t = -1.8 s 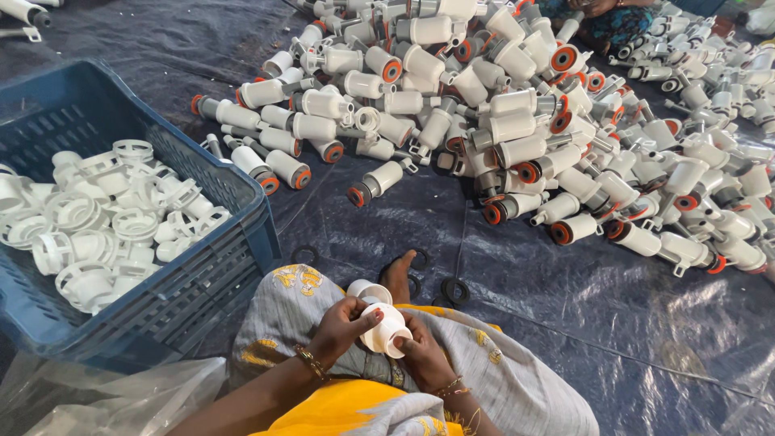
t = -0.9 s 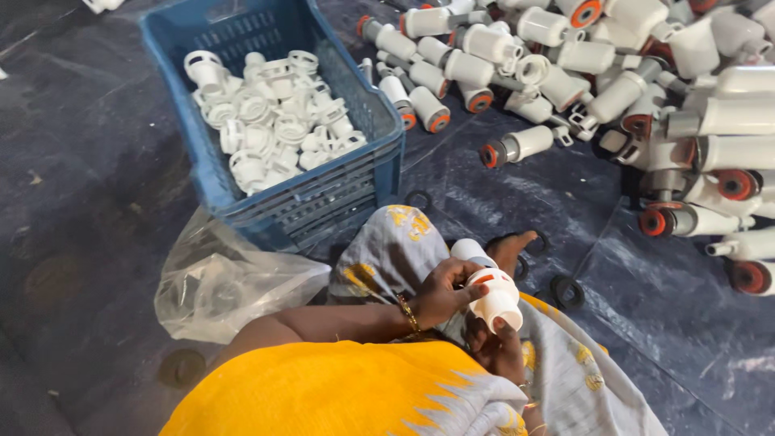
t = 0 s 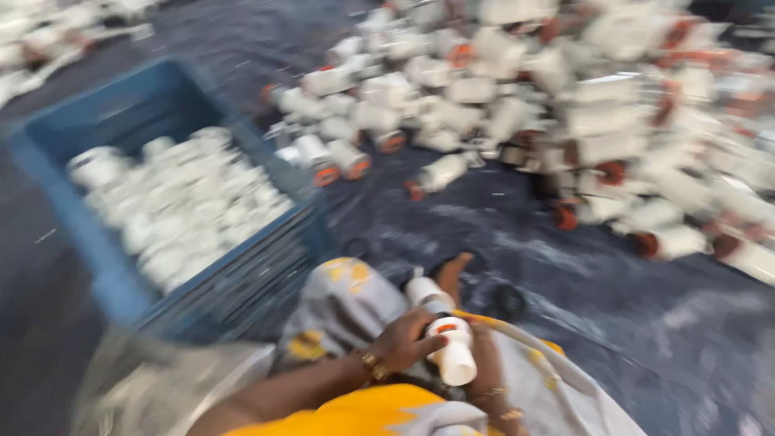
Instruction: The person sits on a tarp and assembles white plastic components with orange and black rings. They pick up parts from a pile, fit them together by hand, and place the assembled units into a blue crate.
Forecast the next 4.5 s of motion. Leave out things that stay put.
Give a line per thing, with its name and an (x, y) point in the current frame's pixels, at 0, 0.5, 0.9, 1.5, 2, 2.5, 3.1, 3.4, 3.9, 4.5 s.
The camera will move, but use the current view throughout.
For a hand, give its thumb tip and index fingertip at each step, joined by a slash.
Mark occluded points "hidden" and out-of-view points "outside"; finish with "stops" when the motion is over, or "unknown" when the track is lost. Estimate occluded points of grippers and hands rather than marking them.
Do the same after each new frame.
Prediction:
white valve body with grey stem and orange seal: (429, 298) (427, 310) (424, 317) (428, 311) (424, 316) (422, 312) (422, 300) (423, 305) (424, 304) (425, 290)
white slotted valve base: (452, 349) (434, 372) (421, 377) (427, 373) (430, 376) (432, 379) (440, 339) (463, 333) (444, 343) (447, 329)
left hand: (446, 342)/(439, 327) (439, 381)/(427, 361) (427, 393)/(418, 370) (430, 386)/(424, 367) (429, 399)/(428, 373) (432, 388)/(426, 369) (425, 321)/(427, 322) (420, 310)/(428, 312) (429, 327)/(434, 332) (432, 317)/(442, 315)
right hand: (481, 322)/(460, 316) (439, 338)/(436, 343) (427, 346)/(428, 357) (433, 341)/(438, 341) (429, 348)/(430, 354) (452, 336)/(443, 343) (453, 348)/(446, 322) (495, 335)/(463, 323) (454, 352)/(452, 318) (456, 342)/(453, 331)

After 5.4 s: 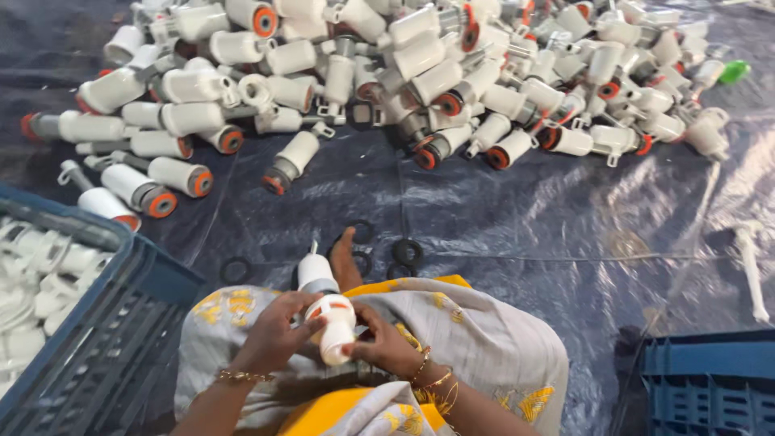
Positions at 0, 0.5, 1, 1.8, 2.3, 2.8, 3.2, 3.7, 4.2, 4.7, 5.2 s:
white valve body with grey stem and orange seal: (317, 277) (321, 288) (322, 299) (313, 287) (314, 286) (321, 281) (323, 295) (326, 293) (326, 303) (330, 299) (332, 295)
white slotted valve base: (333, 327) (333, 336) (337, 362) (353, 309) (349, 311) (360, 303) (342, 342) (352, 351) (356, 370) (352, 363) (357, 355)
left hand: (325, 322)/(322, 297) (327, 322)/(324, 306) (341, 349)/(330, 341) (317, 293)/(324, 294) (336, 310)/(335, 303) (340, 299)/(339, 294) (331, 332)/(323, 324) (354, 349)/(344, 337) (353, 380)/(349, 356) (363, 373)/(350, 354) (366, 371)/(354, 351)
right hand: (346, 351)/(342, 311) (341, 365)/(340, 310) (340, 390)/(335, 331) (372, 309)/(354, 298) (358, 315)/(342, 292) (374, 314)/(359, 293) (352, 352)/(350, 310) (349, 305)/(346, 306) (350, 318)/(355, 323) (354, 329)/(356, 331) (359, 317)/(362, 329)

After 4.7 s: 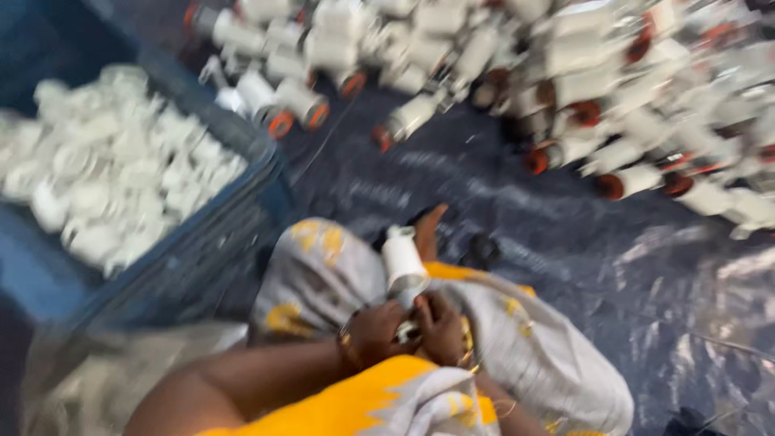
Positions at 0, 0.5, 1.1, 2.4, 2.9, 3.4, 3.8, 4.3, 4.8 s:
white valve body with grey stem and orange seal: (404, 266) (405, 263) (409, 270) hidden hidden (475, 265) (439, 226) (437, 222) (425, 219)
white slotted valve base: (408, 332) (413, 326) hidden hidden hidden hidden (359, 169) (407, 170) (391, 168)
left hand: (416, 345)/(407, 322) (417, 344)/(411, 322) (420, 334)/(420, 325) (390, 331)/(384, 309) unknown
right hand: (417, 302)/(417, 304) (423, 292)/(421, 305) (423, 301)/(425, 313) (402, 273)/(405, 260) unknown

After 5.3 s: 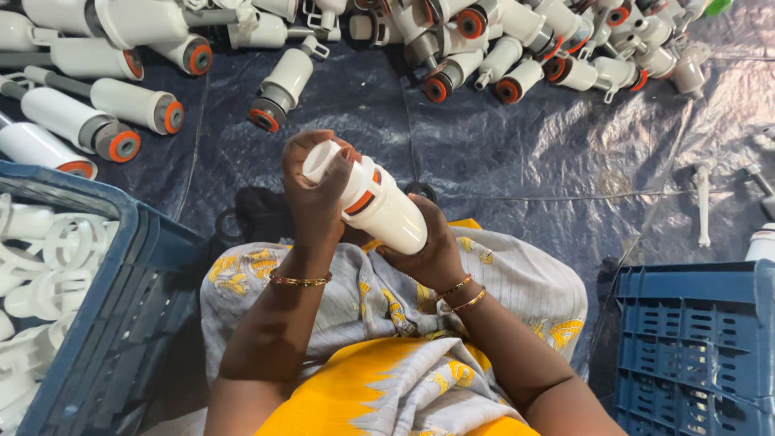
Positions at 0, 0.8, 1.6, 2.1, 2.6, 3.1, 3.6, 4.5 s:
white valve body with grey stem and orange seal: (392, 218) (395, 241) (405, 242) (417, 227) (425, 278) (420, 264) (425, 259) (490, 141)
white slotted valve base: (340, 174) (352, 190) (379, 175) (383, 170) (409, 220) (393, 197) (415, 184) (445, 135)
left hand: (349, 155)/(328, 137) (361, 177)/(352, 153) (391, 196)/(380, 142) (408, 196)/(391, 151) (418, 262)/(425, 201) (423, 230)/(409, 183) (380, 182)/(413, 169) (383, 166)/(412, 178)
right hand: (381, 252)/(412, 197) (394, 278)/(394, 234) (433, 254)/(398, 237) (416, 259)/(422, 206) (443, 292)/(394, 250) (429, 292)/(406, 250) (437, 268)/(392, 244) (460, 155)/(514, 115)

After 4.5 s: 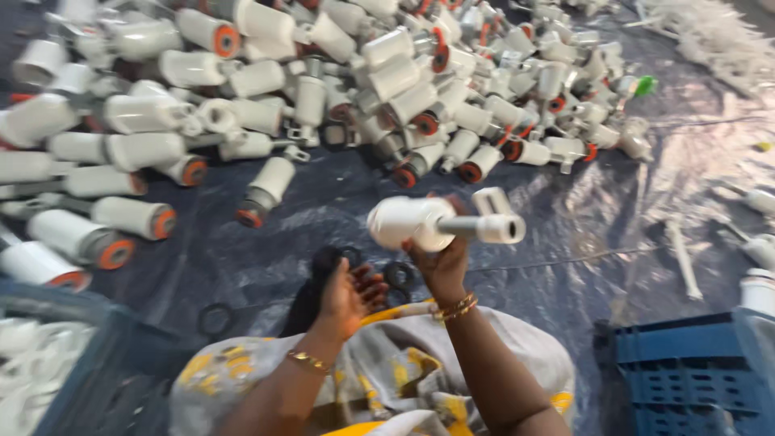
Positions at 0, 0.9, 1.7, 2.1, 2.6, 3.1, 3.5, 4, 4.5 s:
white valve body with grey stem and orange seal: (426, 224) (410, 245) (461, 215) (431, 247) (377, 266) (363, 297) (363, 342) (320, 307) (324, 262)
white slotted valve base: (385, 223) (349, 258) (438, 212) (386, 254) (326, 270) (334, 260) (337, 293) (290, 259) (306, 210)
left hand: (342, 253)/(371, 262) (370, 286)/(349, 239) (301, 241)/(286, 223) (353, 274)/(349, 256) (362, 291)/(331, 244) (357, 281)/(333, 247) (355, 322)/(348, 271) (280, 300)/(293, 219) (310, 268)/(315, 222)
right hand: (401, 239)/(444, 200) (434, 240)/(414, 234) (430, 220)/(468, 198) (430, 226)/(445, 225) (398, 264)/(366, 282) (347, 327)/(365, 266) (363, 382)/(347, 321) (310, 354)/(327, 287) (333, 262)/(337, 231)

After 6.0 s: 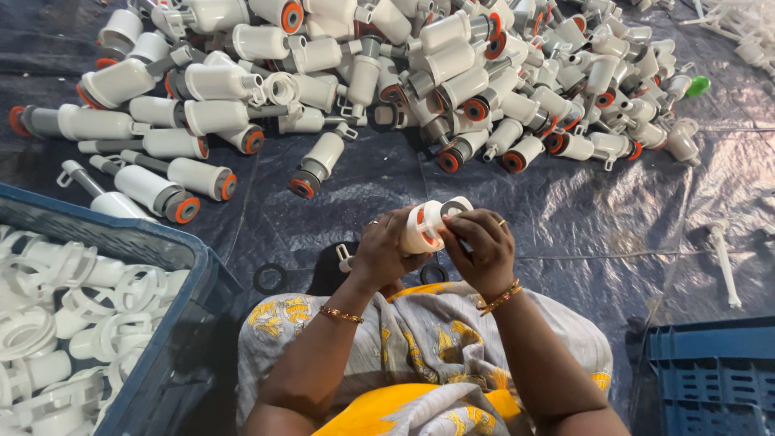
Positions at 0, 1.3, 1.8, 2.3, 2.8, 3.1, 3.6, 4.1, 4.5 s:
white valve body with grey stem and orange seal: (400, 239) (434, 256) (450, 281) hidden hidden hidden hidden hidden hidden
white slotted valve base: (434, 225) (462, 234) (480, 284) hidden hidden hidden hidden hidden hidden
black rubber ring: (454, 211) (461, 218) (469, 279) hidden hidden hidden hidden hidden hidden
left hand: (428, 255)/(415, 209) (457, 282)/(440, 234) (450, 310)/(452, 258) (343, 288)/(337, 259) (306, 386)/(299, 346) (342, 422)/(341, 387) outside (174, 376)/(180, 374) (116, 272)/(106, 270)
right hand: (447, 228)/(451, 223) (457, 230)/(489, 186) (458, 301)/(474, 256) unknown

